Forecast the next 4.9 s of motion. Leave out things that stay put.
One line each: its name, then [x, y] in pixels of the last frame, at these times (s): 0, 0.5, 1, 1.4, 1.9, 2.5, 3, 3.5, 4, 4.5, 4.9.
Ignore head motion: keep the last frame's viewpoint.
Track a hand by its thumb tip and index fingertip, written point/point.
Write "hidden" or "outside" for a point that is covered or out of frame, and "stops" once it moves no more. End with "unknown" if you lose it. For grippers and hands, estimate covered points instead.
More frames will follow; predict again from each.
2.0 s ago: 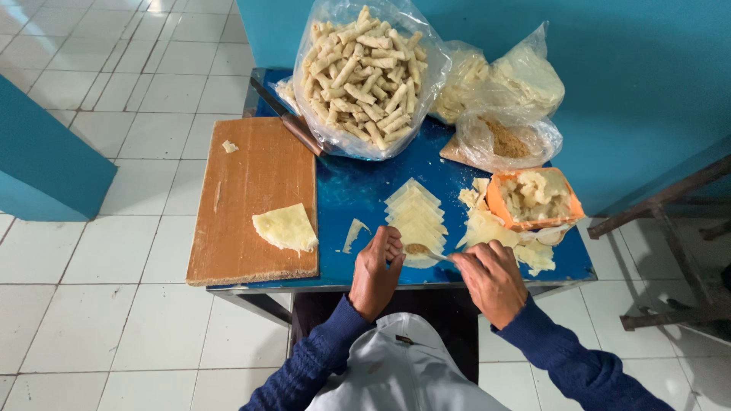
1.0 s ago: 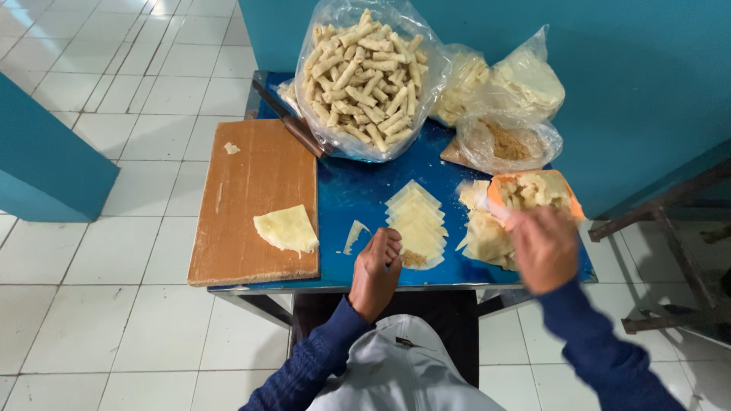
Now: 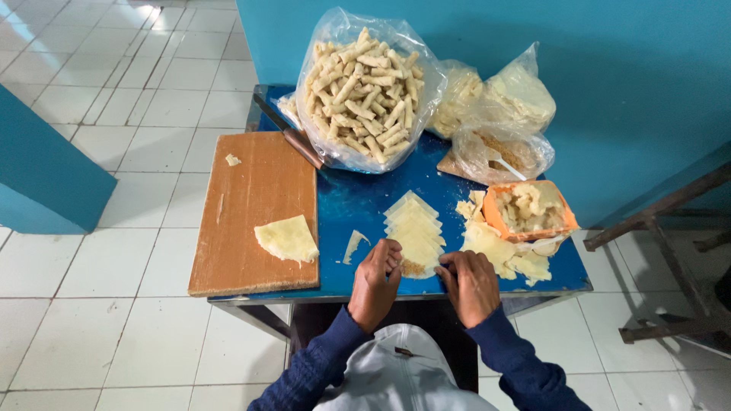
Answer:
thin pastry wrapper: [418, 258] [418, 259] [416, 262] [418, 255] [414, 256] [412, 257] [414, 253] [413, 250] [411, 250] [413, 241] [414, 235]
left hand: [399, 266]/[397, 250] [401, 265]/[401, 248] [411, 279]/[407, 257] [409, 265]/[409, 264] [406, 258]/[407, 257] [409, 263]/[409, 256] [408, 262]/[407, 257] [409, 262]/[408, 251] [407, 259]/[405, 247] [411, 285]/[408, 261] [422, 293]/[418, 258]
right hand: [440, 267]/[445, 263] [435, 264]/[438, 261] [433, 271]/[428, 265] [425, 256]/[427, 254] [422, 265]/[416, 256] [418, 263]/[420, 257] [420, 258]/[419, 254] [418, 256]/[418, 250] [419, 256]/[417, 249] [443, 249]/[414, 221] [418, 239]/[411, 208]

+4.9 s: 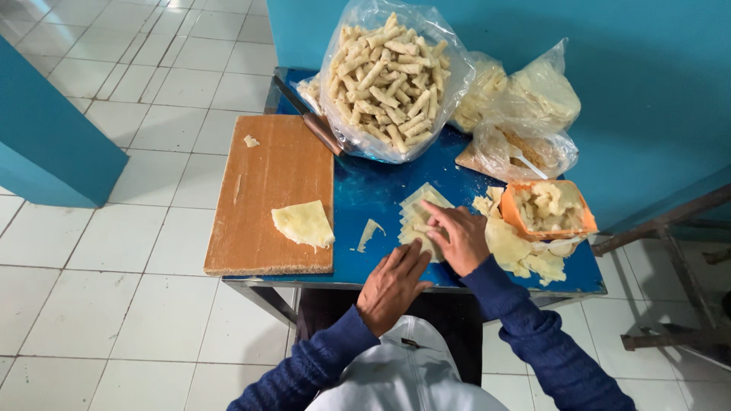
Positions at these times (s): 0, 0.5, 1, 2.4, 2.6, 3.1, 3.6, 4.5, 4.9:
white plastic spoon: [527, 163] [527, 163] [527, 163] [522, 164] [517, 167] [516, 167] [526, 171] [446, 253] [440, 255]
thin pastry wrapper: [425, 228] [412, 24] hidden hidden hidden hidden hidden hidden hidden
left hand: [430, 287]/[428, 251] [433, 300]/[430, 251] [417, 276]/[407, 246] [415, 292]/[406, 242] [399, 287]/[389, 235] [400, 250]/[390, 240] [401, 245]/[395, 238] [407, 245]/[404, 242] [406, 243]/[405, 236]
right hand: [429, 232]/[424, 201] [457, 36]/[464, 3] [389, 27]/[382, 23] [533, 161]/[538, 165] [529, 169]/[534, 171] [528, 168]/[522, 167] [550, 183]/[545, 176] [473, 270]/[463, 255] [477, 276]/[459, 256]

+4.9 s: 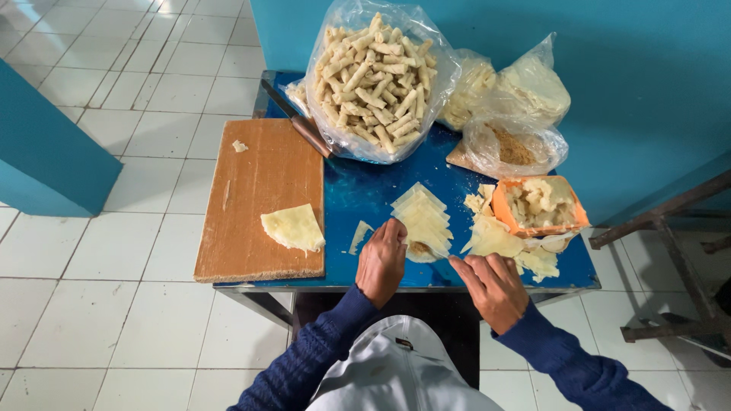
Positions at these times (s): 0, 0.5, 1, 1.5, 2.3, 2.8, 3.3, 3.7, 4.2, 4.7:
white plastic spoon: [434, 255] [519, 142] [513, 154] stops
thin pastry wrapper: [423, 244] [424, 243] [425, 244] [423, 245] [421, 238] [419, 238] [420, 239] [421, 233] [419, 233] [421, 218]
left hand: [400, 243]/[399, 236] [399, 243]/[401, 228] [402, 241]/[403, 229] [411, 247]/[414, 225] [413, 239]/[414, 237] [411, 247]/[418, 240] [414, 242]/[414, 239] [414, 236]/[412, 235] [409, 243]/[411, 231] [422, 274]/[420, 245]
right hand: [472, 274]/[454, 255] [536, 141]/[537, 146] [445, 256]/[451, 247] [439, 260]/[433, 247] [433, 239]/[428, 235] [426, 246]/[426, 240] [426, 247]/[429, 238] [427, 240]/[426, 233] [428, 245]/[425, 234] [444, 219]/[423, 190]

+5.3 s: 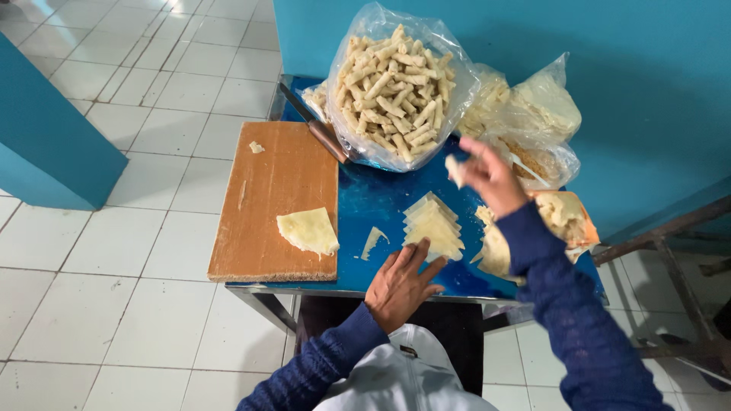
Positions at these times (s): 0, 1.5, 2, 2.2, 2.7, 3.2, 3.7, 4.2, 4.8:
white plastic spoon: [527, 169] [524, 175] [518, 194] [462, 238] [444, 251] [451, 252] [532, 161] [527, 171] [527, 171]
left hand: [441, 290]/[444, 258] [414, 252]/[403, 241] [411, 246]/[409, 243] [409, 250]/[407, 239] [413, 250]/[410, 229] [410, 247]/[408, 227] [414, 247]/[414, 225] [412, 247]/[413, 226] [417, 252]/[421, 228]
right hand: [459, 170]/[461, 139] [538, 172]/[533, 174] [544, 207]/[535, 200] [491, 250]/[486, 244] [465, 266]/[464, 254] [474, 273]/[469, 259] [549, 166]/[551, 171] [454, 259]/[457, 251] [447, 258]/[443, 235]

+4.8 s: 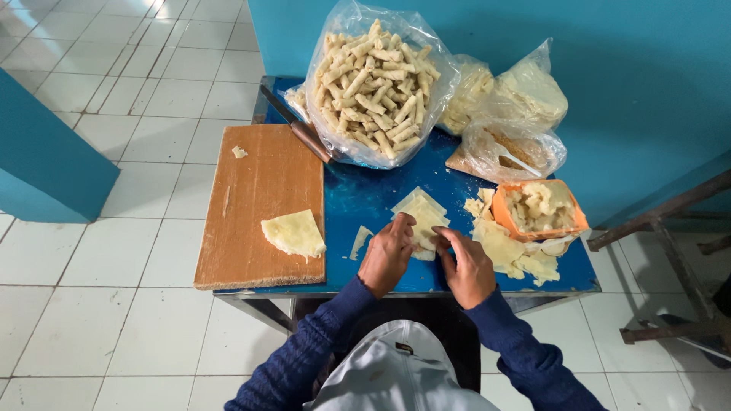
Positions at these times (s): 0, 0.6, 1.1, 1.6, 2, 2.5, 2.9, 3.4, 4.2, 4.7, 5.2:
thin pastry wrapper: [424, 239] [424, 236] [421, 235] [419, 236] [418, 232] [421, 230] [419, 225] [426, 216] [445, 130] [443, 174] [384, 39]
left hand: [411, 248]/[413, 224] [417, 257]/[419, 242] [413, 234]/[416, 234] [418, 241]/[414, 235] [416, 229]/[413, 229] [412, 231]/[413, 229] [406, 237]/[409, 224] [419, 269]/[420, 237] [428, 289]/[420, 247] [427, 293]/[422, 248] [423, 304]/[426, 253]
right hand: [441, 251]/[436, 229] [436, 243]/[435, 239] [434, 242]/[426, 235] [426, 242]/[429, 236] [423, 238]/[427, 233] [428, 236]/[430, 229] [439, 239]/[427, 221] [425, 221]/[421, 190] [457, 120]/[438, 114] [448, 162]/[434, 158] outside

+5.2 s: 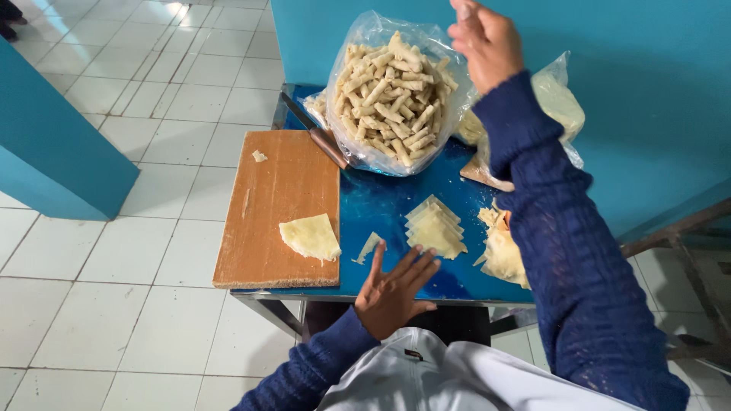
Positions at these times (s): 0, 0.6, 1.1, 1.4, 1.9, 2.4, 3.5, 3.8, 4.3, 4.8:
white plastic spoon: [527, 172] [524, 174] [530, 170] [524, 178] [540, 179] [456, 244] [544, 169] [528, 179] stops
left hand: [434, 313]/[438, 261] [390, 222]/[397, 211] [399, 232]/[392, 221] [415, 241]/[402, 228] [410, 241]/[408, 228] [411, 244]/[408, 227] [421, 245]/[420, 233] [427, 247]/[426, 234] [431, 260]/[432, 236] [431, 260]/[433, 241]
right hand: [460, 9]/outside [541, 174]/[540, 175] [546, 173]/[540, 175] [531, 175]/[529, 173] [564, 193]/[560, 184] [477, 252]/[472, 248] [559, 175]/[565, 184] [470, 255]/[467, 244] [457, 253]/[451, 230] [450, 245]/[445, 239]

